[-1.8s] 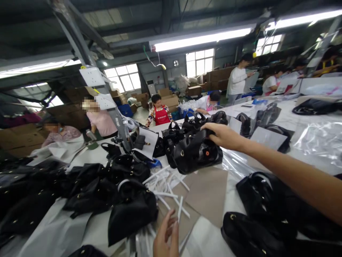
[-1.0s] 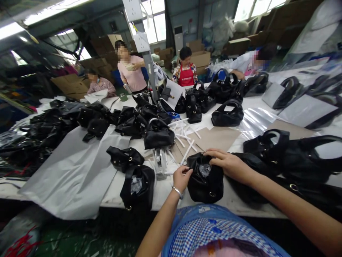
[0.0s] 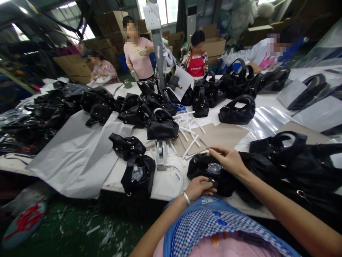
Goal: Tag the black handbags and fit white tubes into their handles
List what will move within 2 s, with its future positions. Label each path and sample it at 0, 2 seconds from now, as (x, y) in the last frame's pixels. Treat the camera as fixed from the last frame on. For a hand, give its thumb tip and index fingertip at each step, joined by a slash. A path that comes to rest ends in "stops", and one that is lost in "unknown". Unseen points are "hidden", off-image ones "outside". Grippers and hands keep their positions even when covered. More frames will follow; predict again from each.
black handbag: (210, 175) (203, 172)
left hand: (214, 183)/(210, 182) (179, 179)/(181, 178)
right hand: (210, 152)/(208, 149) (188, 185)/(187, 184)

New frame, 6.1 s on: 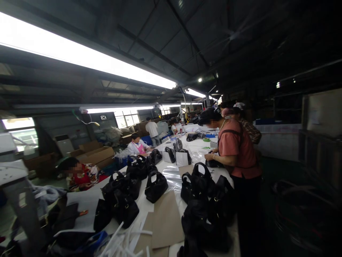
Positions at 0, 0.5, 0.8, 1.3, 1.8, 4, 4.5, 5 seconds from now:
right hand: (226, 154)/(214, 152) (207, 224)/(205, 219) outside outside outside unknown

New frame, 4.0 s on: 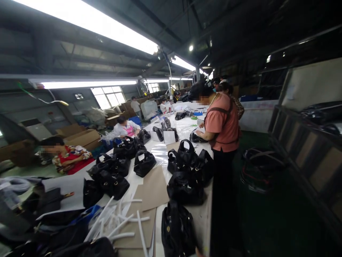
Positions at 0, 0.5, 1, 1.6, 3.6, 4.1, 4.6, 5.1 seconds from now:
black handbag: (178, 230) (178, 230) (178, 230) (180, 229) (181, 242) (182, 242) stops
white hang tag: hidden hidden hidden (183, 212) (180, 234) hidden hidden hidden

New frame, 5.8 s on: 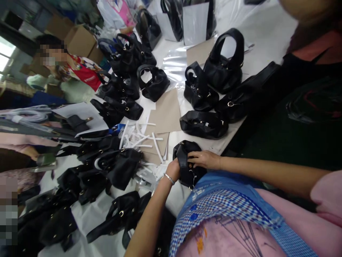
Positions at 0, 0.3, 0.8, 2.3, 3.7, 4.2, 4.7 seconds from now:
black handbag: (189, 163) (187, 164) (184, 161) (187, 157) (185, 157) (179, 158) (183, 153)
left hand: (184, 166)/(187, 164) (178, 171)/(174, 164) (182, 169)/(173, 161) (179, 164)/(176, 163) (179, 168)/(178, 163) (169, 166)/(169, 162) (174, 155)/(172, 149)

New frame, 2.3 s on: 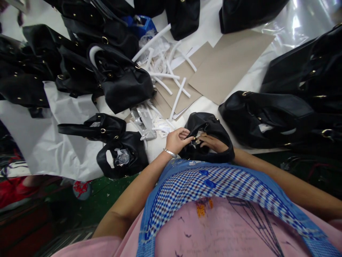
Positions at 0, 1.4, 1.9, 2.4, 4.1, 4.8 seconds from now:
black handbag: (207, 138) (202, 136) (199, 133) (207, 131) hidden hidden
black handbag: (124, 82) (124, 82) (124, 82) (124, 82) (100, 98) (95, 101)
left hand: (194, 138)/(190, 134) (190, 141)/(193, 136) (183, 132)/(184, 126) (198, 127)/(198, 118) (95, 79)/(97, 71) (144, 90)/(144, 89)
right hand: (202, 143)/(197, 140) (196, 139)/(194, 136) (218, 140)/(217, 133) (208, 136)/(210, 126) unknown

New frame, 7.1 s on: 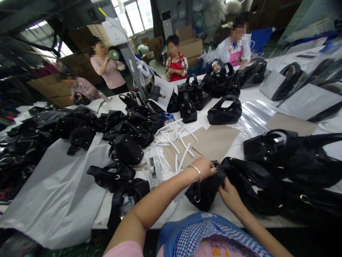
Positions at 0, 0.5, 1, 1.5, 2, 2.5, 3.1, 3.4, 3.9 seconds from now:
white tube: (212, 169) (208, 171) (208, 170) (214, 170) (214, 177) (204, 181) (209, 180) (211, 180) hidden
left hand: (216, 169)/(213, 173) (211, 173)/(213, 169) (207, 176)/(207, 173) (215, 171)/(215, 171) (219, 170)/(220, 173) (198, 185)/(203, 181) (205, 187)/(209, 187) (204, 186)/(208, 188) (216, 190)/(217, 183)
right hand: (216, 182)/(215, 170) (218, 178)/(215, 176) (216, 183)/(213, 174) (221, 185)/(216, 170) (212, 188)/(211, 187) (216, 183)/(210, 176) (221, 181)/(214, 175) (222, 180)/(213, 174) (229, 179)/(218, 176)

